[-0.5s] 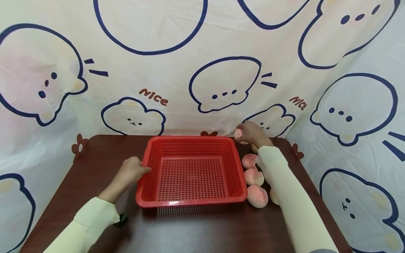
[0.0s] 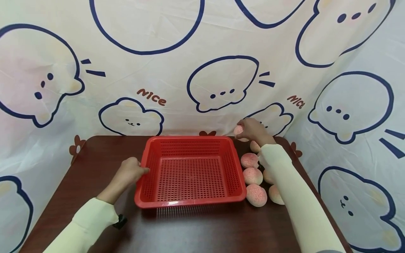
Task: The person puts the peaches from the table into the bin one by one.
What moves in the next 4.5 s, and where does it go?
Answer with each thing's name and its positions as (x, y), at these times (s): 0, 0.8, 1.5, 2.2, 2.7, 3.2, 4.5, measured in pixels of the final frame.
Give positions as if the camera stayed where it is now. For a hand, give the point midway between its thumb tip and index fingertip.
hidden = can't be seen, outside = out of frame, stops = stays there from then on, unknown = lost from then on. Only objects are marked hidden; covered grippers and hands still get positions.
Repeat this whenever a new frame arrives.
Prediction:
pink and cream peach: (242, 133) (241, 132) (238, 132) (234, 132) (231, 132) (228, 132) (222, 134)
right hand: (232, 131) (231, 130) (227, 130) (223, 130) (220, 130) (218, 131) (211, 132)

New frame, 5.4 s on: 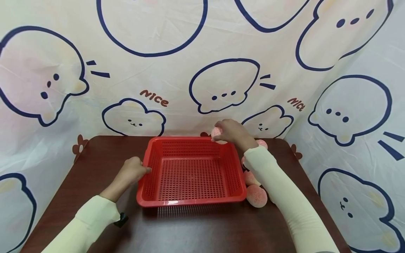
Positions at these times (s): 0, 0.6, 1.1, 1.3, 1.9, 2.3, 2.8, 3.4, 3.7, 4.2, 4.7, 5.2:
pink and cream peach: (220, 135) (216, 134) (214, 134) (213, 134) (209, 135) (206, 135) (204, 136) (200, 135) (197, 136) (193, 137) (190, 138) (186, 139)
right hand: (209, 133) (206, 132) (203, 133) (202, 133) (199, 135) (196, 134) (193, 135) (189, 135) (186, 135) (182, 136) (179, 137) (175, 138)

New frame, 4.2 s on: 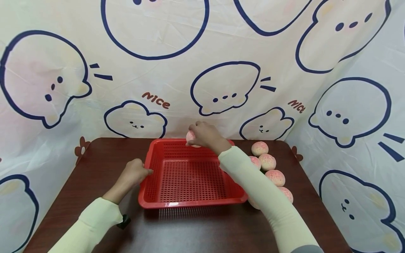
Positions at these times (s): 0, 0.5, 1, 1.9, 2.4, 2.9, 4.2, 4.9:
pink and cream peach: (194, 138) (191, 140) (187, 140) (183, 144) (180, 145) (176, 147) (169, 154) (166, 160)
right hand: (184, 137) (180, 139) (176, 140) (173, 143) (169, 145) (165, 147) (158, 155) (156, 160)

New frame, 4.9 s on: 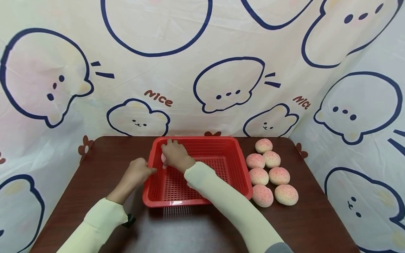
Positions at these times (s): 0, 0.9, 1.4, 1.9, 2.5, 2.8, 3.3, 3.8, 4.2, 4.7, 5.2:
right hand: (159, 159) (161, 161) (160, 159) (161, 157) (165, 151) (174, 145) (182, 140) (185, 138) (186, 136) (189, 133) (195, 133)

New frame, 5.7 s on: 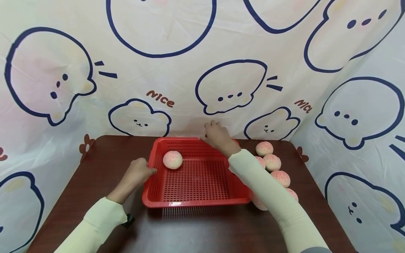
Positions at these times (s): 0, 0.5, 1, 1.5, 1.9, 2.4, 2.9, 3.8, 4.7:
right hand: (199, 133) (202, 135) (208, 133) (218, 133) (226, 134) (238, 139) (253, 156) (243, 164) (242, 162)

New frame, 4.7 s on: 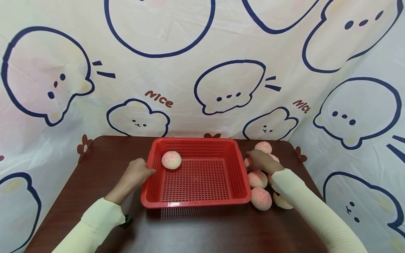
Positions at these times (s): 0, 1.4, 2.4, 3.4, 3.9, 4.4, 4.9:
pink and cream peach: (252, 164) (254, 150) (251, 145) (244, 142) (240, 140) (237, 140) (232, 140)
right hand: (241, 162) (245, 151) (242, 145) (234, 142) (230, 138) (228, 139) (223, 139)

